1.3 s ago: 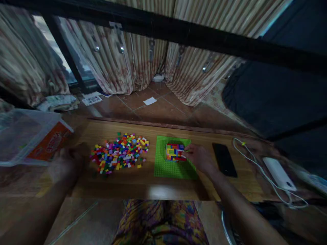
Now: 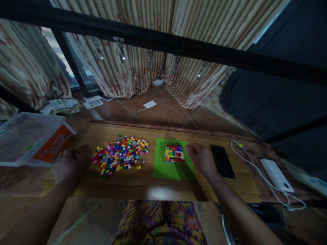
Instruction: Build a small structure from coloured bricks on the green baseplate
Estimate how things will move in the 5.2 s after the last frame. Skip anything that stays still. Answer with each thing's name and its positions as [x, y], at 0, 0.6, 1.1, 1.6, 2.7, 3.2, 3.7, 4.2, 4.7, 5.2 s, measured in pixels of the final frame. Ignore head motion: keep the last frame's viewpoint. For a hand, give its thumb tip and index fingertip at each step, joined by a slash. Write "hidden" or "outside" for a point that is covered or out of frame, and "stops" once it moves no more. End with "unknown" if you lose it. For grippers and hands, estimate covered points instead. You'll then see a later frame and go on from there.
right hand: [187, 147]/[186, 149] [155, 187]/[152, 178] [178, 201]/[180, 203] [196, 169]/[195, 171] [166, 176]/[163, 174] [193, 153]/[189, 152] [184, 151]/[181, 153] [184, 152]/[181, 153] [165, 187]/[161, 179] [164, 187]/[162, 187]

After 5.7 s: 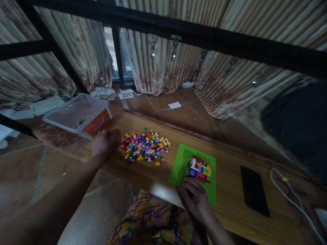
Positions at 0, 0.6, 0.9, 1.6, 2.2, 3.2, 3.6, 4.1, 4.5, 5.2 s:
small yellow brick: [158, 163] [158, 163] [158, 162] [180, 162] [202, 163] hidden hidden hidden hidden hidden
right hand: [182, 190]/[181, 192] [166, 179]/[163, 178] [157, 165]/[155, 163] [161, 175]/[158, 176] [205, 165]/[202, 161] [199, 161]/[195, 160] [199, 162]/[199, 156] [198, 161]/[198, 155] [204, 161]/[203, 156] [198, 167]/[196, 160]

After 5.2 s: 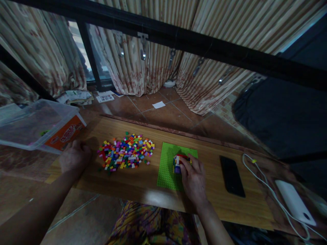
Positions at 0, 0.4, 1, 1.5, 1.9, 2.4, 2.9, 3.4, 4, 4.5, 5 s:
right hand: [182, 165]/[180, 159] [181, 165]/[179, 158] [184, 172]/[181, 163] [151, 198]/[145, 194] [148, 185]/[145, 183] [139, 168]/[135, 168] [133, 162]/[133, 161] [147, 165]/[143, 164] [152, 151]/[150, 149] [147, 148]/[145, 145] [148, 149]/[146, 144]

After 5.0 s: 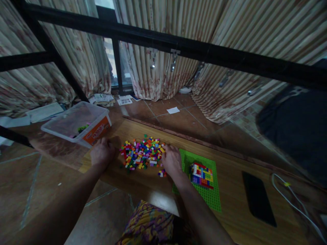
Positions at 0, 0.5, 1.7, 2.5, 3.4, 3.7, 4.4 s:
long red brick: hidden hidden hidden hidden [166, 172] [173, 180] [204, 207]
left hand: [111, 143]/[110, 143] [111, 144]/[111, 144] [110, 144]/[111, 144] [112, 141]/[111, 142] [165, 173]/[164, 179] [175, 182]/[172, 190] [159, 172]/[155, 175]
right hand: [166, 153]/[163, 148] [147, 155]/[145, 154] [128, 156]/[129, 155] [131, 154]/[131, 153] [169, 179]/[166, 179] [178, 188]/[173, 182] [215, 214]/[204, 203]

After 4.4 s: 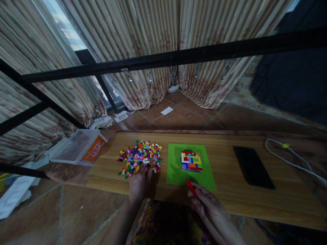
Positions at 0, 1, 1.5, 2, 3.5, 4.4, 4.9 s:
long red brick: [191, 188] [192, 155] [191, 154] [191, 154] [146, 174] stops
left hand: [150, 170]/[149, 174] [148, 171]/[148, 169] [149, 171]/[149, 169] [148, 171]/[149, 170] [123, 166]/[127, 162] stops
right hand: [196, 190]/[190, 184] [196, 156]/[194, 156] [193, 155]/[192, 154] [194, 156]/[194, 154] [129, 159]/[129, 159] stops

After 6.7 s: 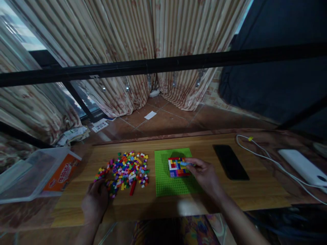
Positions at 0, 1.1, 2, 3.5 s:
long light blue brick: [185, 163] [176, 162] stops
left hand: [103, 184]/[104, 180] [104, 184]/[104, 180] [102, 184]/[103, 183] [174, 159]/[175, 159]
right hand: [187, 165]/[185, 161] [180, 161]/[176, 164] [185, 158]/[182, 157] [185, 165]/[181, 159]

